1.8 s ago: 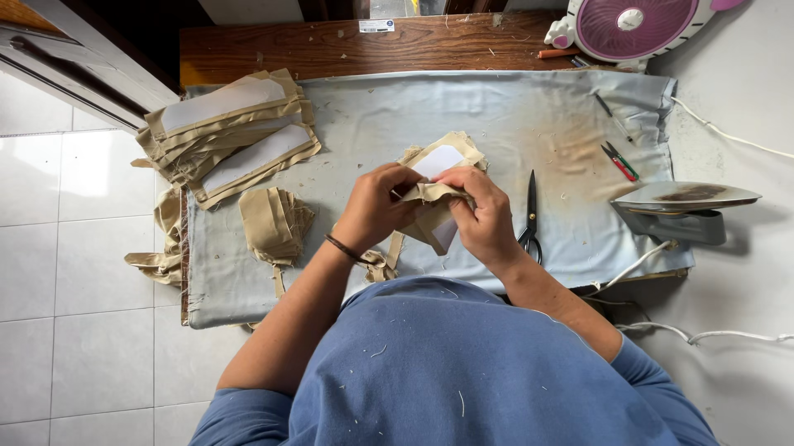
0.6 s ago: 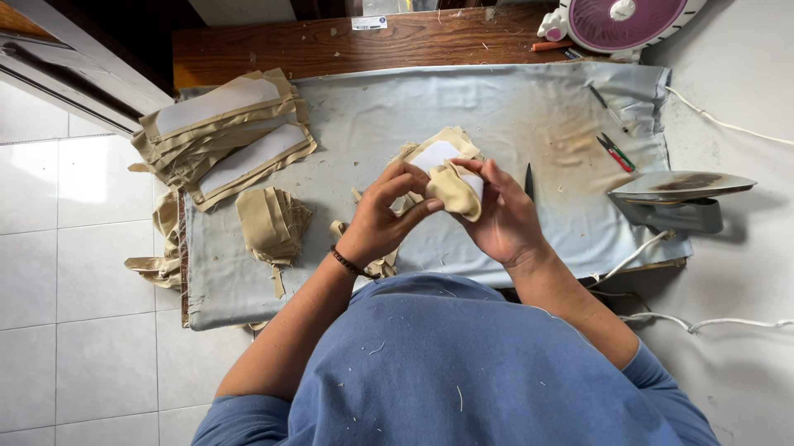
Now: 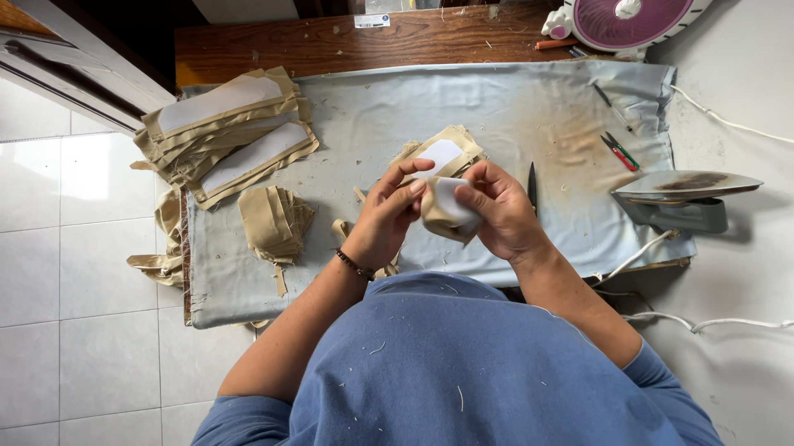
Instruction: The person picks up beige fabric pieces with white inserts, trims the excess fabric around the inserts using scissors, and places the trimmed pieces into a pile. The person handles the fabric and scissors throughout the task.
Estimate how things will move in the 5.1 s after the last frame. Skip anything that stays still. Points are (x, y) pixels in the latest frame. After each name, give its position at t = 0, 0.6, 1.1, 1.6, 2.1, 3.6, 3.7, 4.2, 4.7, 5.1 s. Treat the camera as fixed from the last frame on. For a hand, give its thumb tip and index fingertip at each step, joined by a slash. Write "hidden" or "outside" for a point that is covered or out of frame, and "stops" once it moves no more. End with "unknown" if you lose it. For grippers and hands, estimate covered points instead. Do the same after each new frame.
beige fabric piece with white insert: (450, 208) (451, 206) (446, 200) (443, 180) (454, 173) (446, 184) (436, 171) (409, 173) (412, 202) (425, 200)
left hand: (418, 186)/(427, 165) (430, 208)/(434, 166) (442, 209)/(430, 166) (423, 184)/(424, 173) (423, 182)/(422, 157) (421, 208)/(420, 201) (417, 194)/(417, 192) (400, 181)/(375, 159) (407, 184)/(409, 183) (424, 204)/(410, 176)
right hand: (461, 188)/(466, 190) (454, 195)/(461, 191) (444, 195)/(464, 192) (438, 172)/(439, 168) (470, 151)/(465, 157) (486, 167)/(494, 187) (462, 174)/(480, 168) (436, 181)/(435, 184) (426, 196)/(438, 200) (448, 170)/(449, 163)

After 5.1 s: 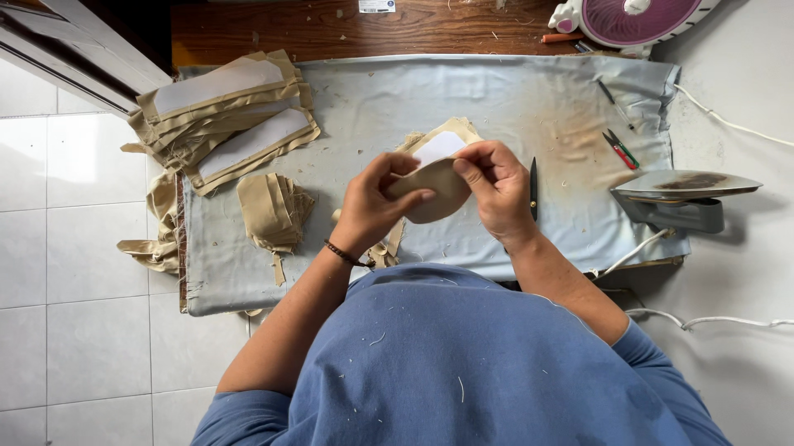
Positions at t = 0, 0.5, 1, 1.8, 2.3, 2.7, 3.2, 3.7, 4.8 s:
beige fabric piece with white insert: (433, 191) (425, 184) (422, 178) (256, 201) stops
beige fabric piece with white insert: (438, 146) (438, 146) (438, 146) (438, 146) (438, 146) (441, 150) (443, 146) (441, 198) (335, 110)
large black scissors: (533, 204) (533, 204) (533, 204) (533, 204) (533, 204) (534, 208) (531, 212) (511, 118) (423, 192)
left hand: (432, 194)/(418, 165) (395, 166)/(392, 165) (388, 160)/(390, 165) (259, 225)/(238, 219) (309, 206)/(271, 181) (416, 164)/(415, 160) (427, 162)/(423, 154) (425, 203)/(442, 178) (367, 116)/(352, 95)
right hand: (457, 160)/(459, 154) (459, 160)/(461, 170) (456, 158)/(457, 162) (445, 185)/(446, 182) (462, 196)/(462, 197) (512, 234)/(524, 228) (519, 239)/(531, 235) (465, 177)/(483, 155) (413, 238)/(427, 233)

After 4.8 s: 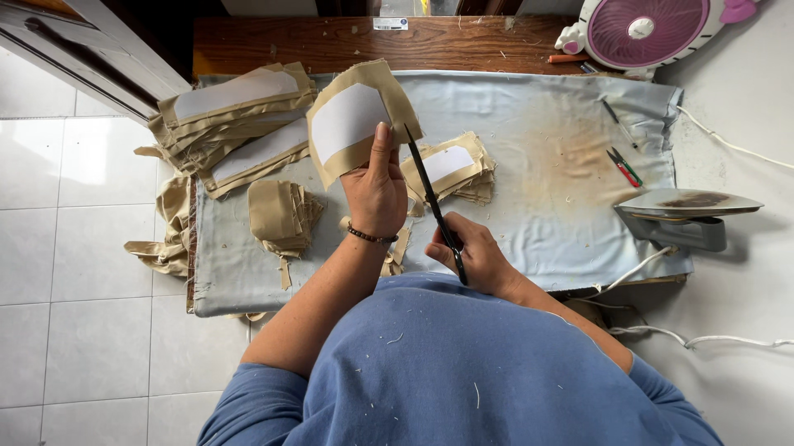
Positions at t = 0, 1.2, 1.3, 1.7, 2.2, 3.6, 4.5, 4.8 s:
beige fabric piece with white insert: (354, 121) (372, 132) (378, 134) (378, 135) (357, 129) (363, 126) (375, 135) (375, 136)
large black scissors: (433, 202) (434, 193) (436, 188) (437, 187) (439, 196) (447, 200) stops
left hand: (383, 127)/(370, 107) (396, 144)/(385, 129) (401, 149)/(393, 133) (404, 150)/(392, 133) (377, 135)/(363, 116) (393, 142)/(381, 130) (407, 160)/(393, 147) (408, 163)/(394, 149)
right hand: (422, 247)/(436, 243) (423, 233)/(442, 241) (425, 229)/(443, 238) (425, 226)/(444, 239) (430, 236)/(446, 242) (436, 240)/(456, 237) (439, 244)/(460, 244) (438, 242)/(458, 245)

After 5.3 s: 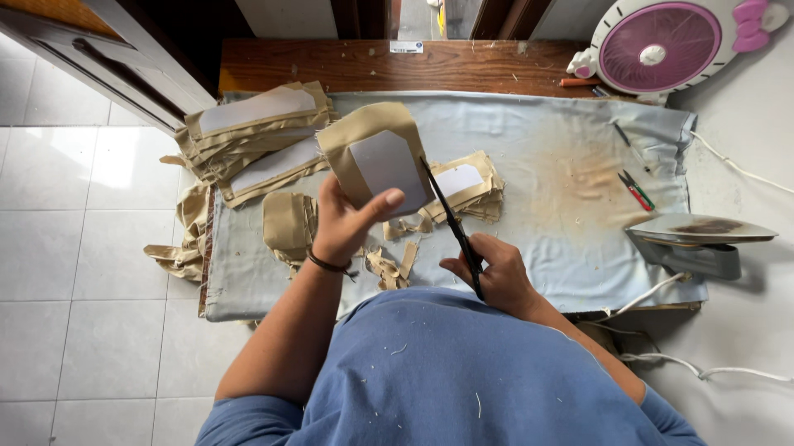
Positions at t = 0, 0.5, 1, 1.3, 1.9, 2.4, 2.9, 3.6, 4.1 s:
beige fabric piece with white insert: (380, 164) (386, 180) (395, 182) (390, 191) (393, 199) (396, 205) (396, 224) (396, 226) (390, 236)
large black scissors: (453, 223) (451, 225) (449, 219) (454, 230) (452, 227) (453, 230) (464, 236) (459, 236) (450, 238)
left hand: (410, 194)/(389, 163) (405, 177)/(393, 164) (412, 176)/(402, 170) (401, 169)/(395, 177) (409, 181)/(402, 184) (412, 190)/(403, 191) (419, 212)/(413, 206) (417, 200)/(407, 209) (402, 203)/(397, 215)
right hand: (442, 259)/(464, 263) (441, 260)/(462, 264) (441, 256)/(459, 263) (446, 279)/(462, 274) (448, 267)/(465, 268) (455, 279)/(471, 274) (473, 281)/(491, 271) (465, 273)/(487, 272) (453, 273)/(475, 272)

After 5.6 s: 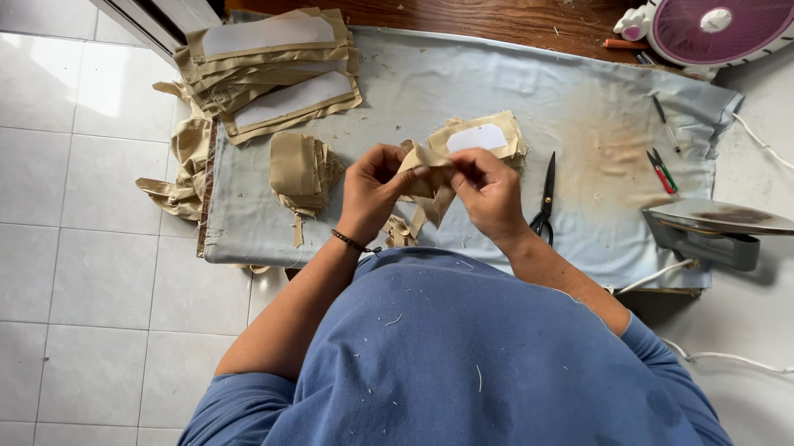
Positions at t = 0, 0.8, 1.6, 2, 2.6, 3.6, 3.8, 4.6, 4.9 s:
beige fabric piece with white insert: (424, 173) (415, 187) (407, 168) (420, 183) (437, 197) (434, 191) (440, 199) (439, 211) (439, 199)
left hand: (424, 169)/(408, 162) (422, 163)/(423, 143) (420, 163)/(395, 140) (410, 175)/(406, 175) (434, 159)/(436, 169) (421, 164)/(420, 161) (431, 175)/(420, 156) (421, 187)/(440, 167) (425, 188)/(436, 147)
right hand: (448, 171)/(448, 162) (443, 158)/(445, 149) (435, 163)/(404, 144) (440, 168)/(426, 157) (455, 174)/(464, 156) (463, 188)/(443, 184) (450, 197)/(446, 191) (453, 192)/(457, 188) (452, 177)/(457, 175)

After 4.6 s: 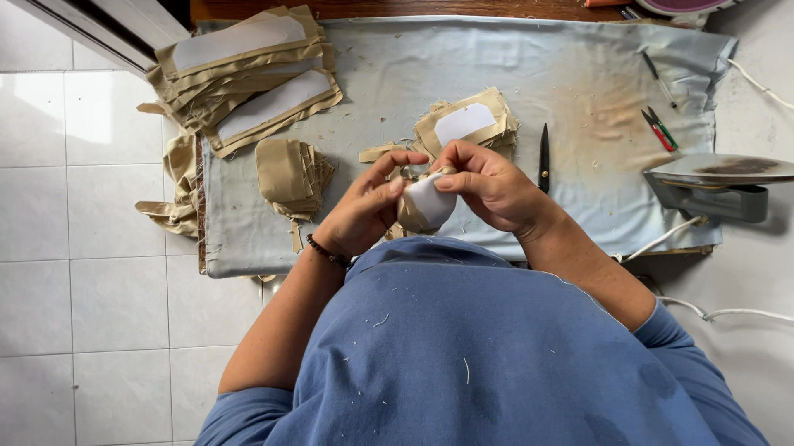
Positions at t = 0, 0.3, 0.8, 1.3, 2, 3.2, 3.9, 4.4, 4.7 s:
beige fabric piece with white insert: (427, 202) (426, 190) (423, 160) (446, 138) (448, 139) (441, 122) (458, 110) (457, 155) (464, 151)
left hand: (404, 180)/(423, 156) (409, 180)/(416, 137) (414, 157)/(403, 136) (423, 155)/(436, 163) (423, 156)/(416, 154) (402, 129)/(398, 133) (431, 133)/(423, 116) (437, 123)/(441, 118) (438, 129)/(438, 120)
right hand: (439, 181)/(442, 176) (437, 166)/(441, 163) (419, 169)/(435, 152) (453, 130)/(456, 132) (445, 121)/(457, 106) (487, 116)/(483, 123) (492, 82)/(501, 99) (432, 123)/(452, 115) (472, 113)/(486, 114)

